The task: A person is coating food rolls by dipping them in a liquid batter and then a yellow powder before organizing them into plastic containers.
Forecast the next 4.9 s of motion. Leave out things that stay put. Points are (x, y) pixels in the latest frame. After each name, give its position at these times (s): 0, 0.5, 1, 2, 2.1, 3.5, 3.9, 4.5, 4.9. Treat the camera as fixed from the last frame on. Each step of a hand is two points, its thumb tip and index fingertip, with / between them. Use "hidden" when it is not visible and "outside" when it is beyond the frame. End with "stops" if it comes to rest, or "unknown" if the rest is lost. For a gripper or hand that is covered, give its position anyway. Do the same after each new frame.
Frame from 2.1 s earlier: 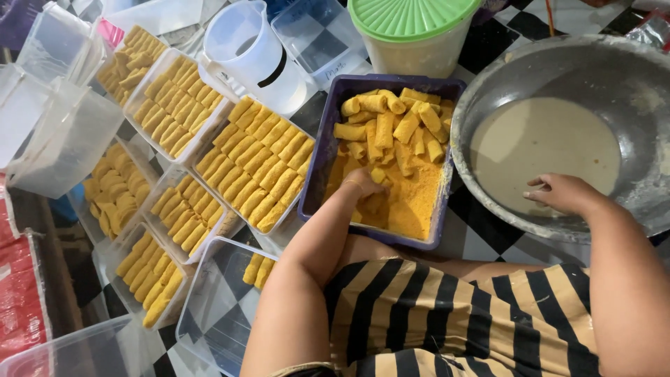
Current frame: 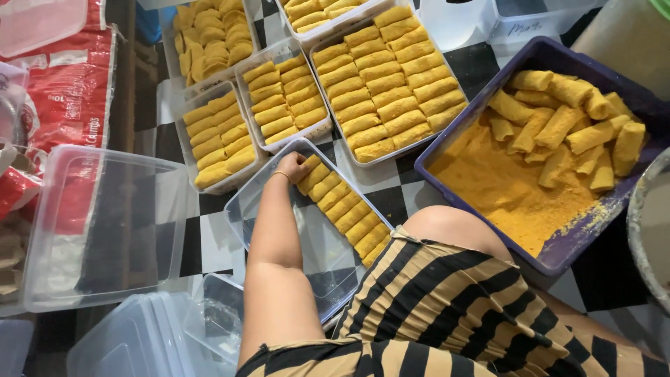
yellow crumb-coated roll: (307, 167) (308, 167) (313, 185) stops
yellow crumb-coated roll: (502, 129) (502, 129) (502, 129) (498, 144) (514, 152) (311, 162) (300, 178) stops
left hand: (311, 168)/(307, 165) (303, 162)/(303, 162) (301, 166)/(303, 179) (485, 144)/(489, 137) (499, 146)/(509, 135) (311, 168)/(302, 156) (285, 170)/(284, 163) (325, 136)/(319, 124) (569, 99)/(567, 94)

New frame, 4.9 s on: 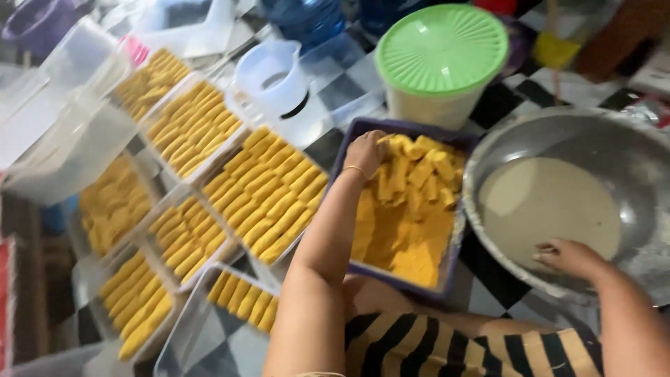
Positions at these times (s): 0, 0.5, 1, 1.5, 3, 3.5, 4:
left hand: (383, 143)/(384, 139) (398, 143)/(374, 160) (391, 154)/(380, 157) (396, 163)/(392, 181) (412, 236)/(400, 210) (399, 224)/(391, 210) (396, 224)/(395, 203)

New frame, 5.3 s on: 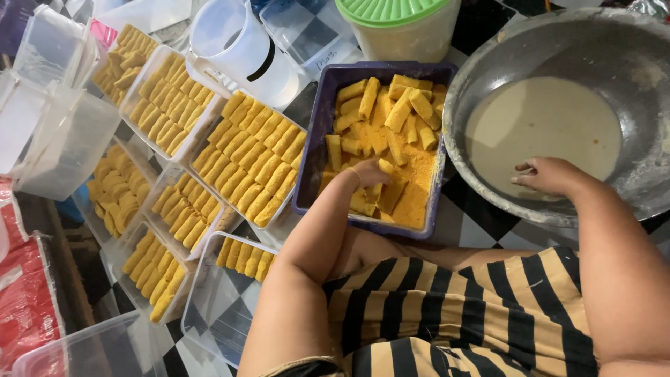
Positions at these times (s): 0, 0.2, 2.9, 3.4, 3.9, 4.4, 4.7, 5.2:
yellow crumb-coated roll: (384, 168) (392, 162) (316, 310) (311, 315) (309, 317) hidden hidden hidden
left hand: (390, 184)/(380, 170) (402, 178)/(385, 163) (325, 309)/(320, 296) (312, 308)/(302, 298) (314, 319)/(297, 308) (340, 153)/(332, 151) (342, 157)/(334, 150) (388, 190)/(397, 177)

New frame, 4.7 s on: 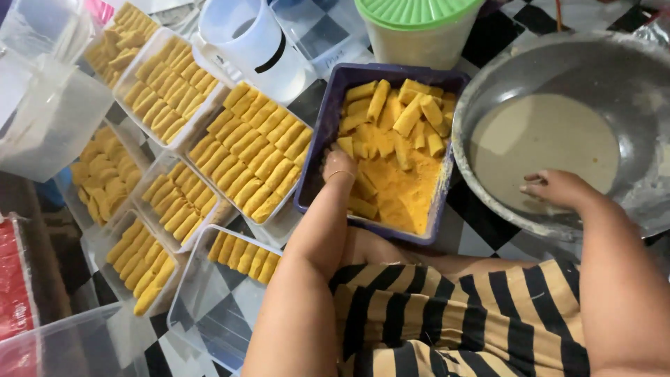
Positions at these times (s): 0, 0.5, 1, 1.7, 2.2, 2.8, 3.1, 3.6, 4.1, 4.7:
yellow crumb-coated roll: hidden hidden hidden hidden (365, 171) (374, 172) (377, 183) (383, 194) (375, 182) (387, 181)
left hand: (344, 156)/(335, 149) (389, 192)/(398, 181) (361, 157)/(361, 135) (380, 193)/(371, 176) (367, 183)/(349, 167) (383, 199)/(377, 170) (386, 174)/(388, 170) (398, 188)/(380, 191) (378, 188)/(369, 178) (393, 202)/(386, 170)

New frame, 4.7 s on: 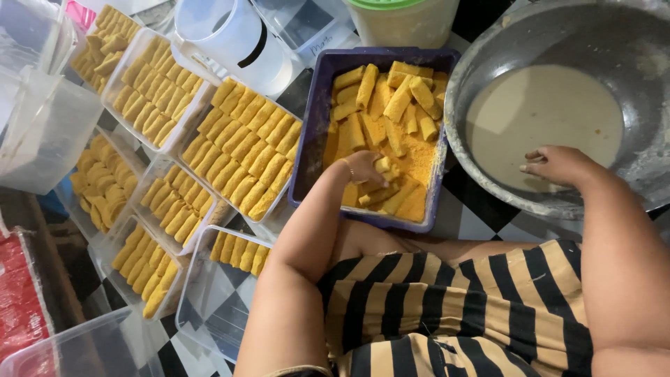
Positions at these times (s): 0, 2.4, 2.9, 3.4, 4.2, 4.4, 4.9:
yellow crumb-coated roll: (380, 165) (276, 301) (275, 290) (273, 299) stops
yellow crumb-coated roll: (379, 194) (379, 194) (379, 194) (379, 194) (399, 173) (402, 178) (405, 181)
yellow crumb-coated roll: (398, 197) (398, 197) (398, 197) (398, 197) (398, 197) (399, 197) (413, 191)
left hand: (388, 187)/(380, 154) (288, 305)/(281, 290) (282, 292)/(275, 279) (257, 258)/(251, 249) (414, 177)/(393, 175) (405, 185)/(397, 171) (415, 206)/(406, 188)

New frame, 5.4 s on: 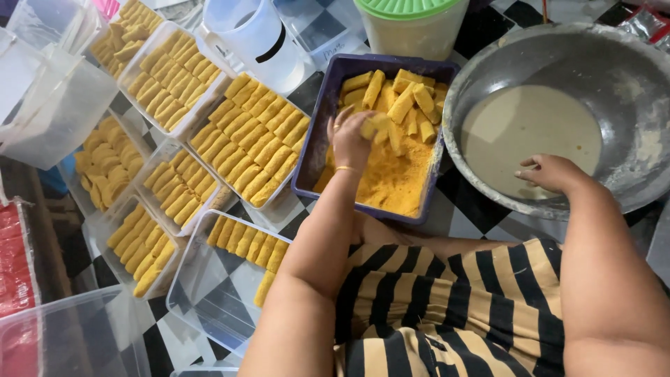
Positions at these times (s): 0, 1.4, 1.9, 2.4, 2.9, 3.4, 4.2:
yellow crumb-coated roll: (370, 127) (244, 273) (239, 276) (249, 277) stops
yellow crumb-coated roll: (380, 126) (258, 280) stops
yellow crumb-coated roll: (357, 82) (357, 82) (357, 82) (357, 82) (361, 78) (365, 90) (368, 125)
left hand: (375, 129)/(374, 113) (258, 273)/(252, 264) (248, 271)/(246, 269) (242, 238)/(225, 238) (371, 70)/(363, 71) (381, 86)/(357, 90) (383, 131)/(363, 122)

